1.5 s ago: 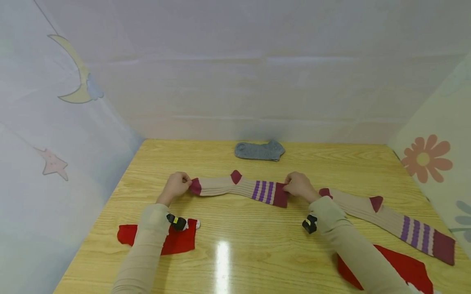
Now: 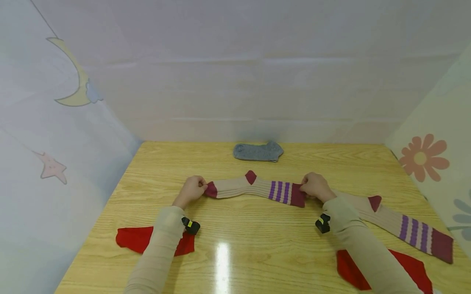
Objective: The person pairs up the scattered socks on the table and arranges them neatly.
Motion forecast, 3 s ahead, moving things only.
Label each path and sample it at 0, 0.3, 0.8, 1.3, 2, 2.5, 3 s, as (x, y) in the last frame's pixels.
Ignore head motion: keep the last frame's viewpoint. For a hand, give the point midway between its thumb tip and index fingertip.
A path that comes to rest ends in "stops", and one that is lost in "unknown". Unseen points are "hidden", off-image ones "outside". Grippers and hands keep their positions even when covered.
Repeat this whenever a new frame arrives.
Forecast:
left hand: (211, 188) (213, 188) (213, 187) (216, 185) (230, 186) (246, 185) unknown
right hand: (308, 190) (310, 189) (311, 188) (311, 186) (324, 187) (338, 192) unknown

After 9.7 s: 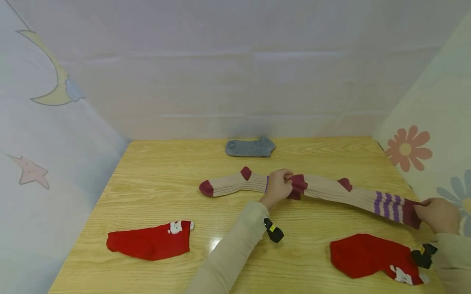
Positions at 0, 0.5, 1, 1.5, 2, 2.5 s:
beige sock with purple stripes: (345, 194) (341, 191) (337, 189) (333, 188) (329, 187) hidden
left hand: (298, 178) (294, 177) (289, 176) (284, 176) (279, 175) unknown
right hand: (430, 210) (426, 207) (421, 204) (415, 203) (413, 199) unknown

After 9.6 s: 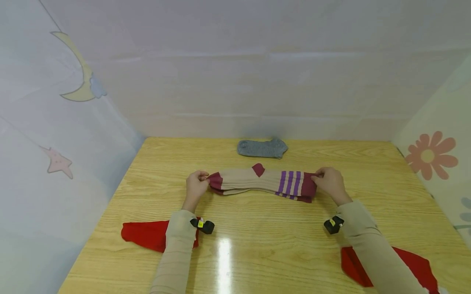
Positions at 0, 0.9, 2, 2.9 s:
left hand: (213, 178) (216, 184) (235, 190) unknown
right hand: (321, 177) (318, 186) (300, 188) unknown

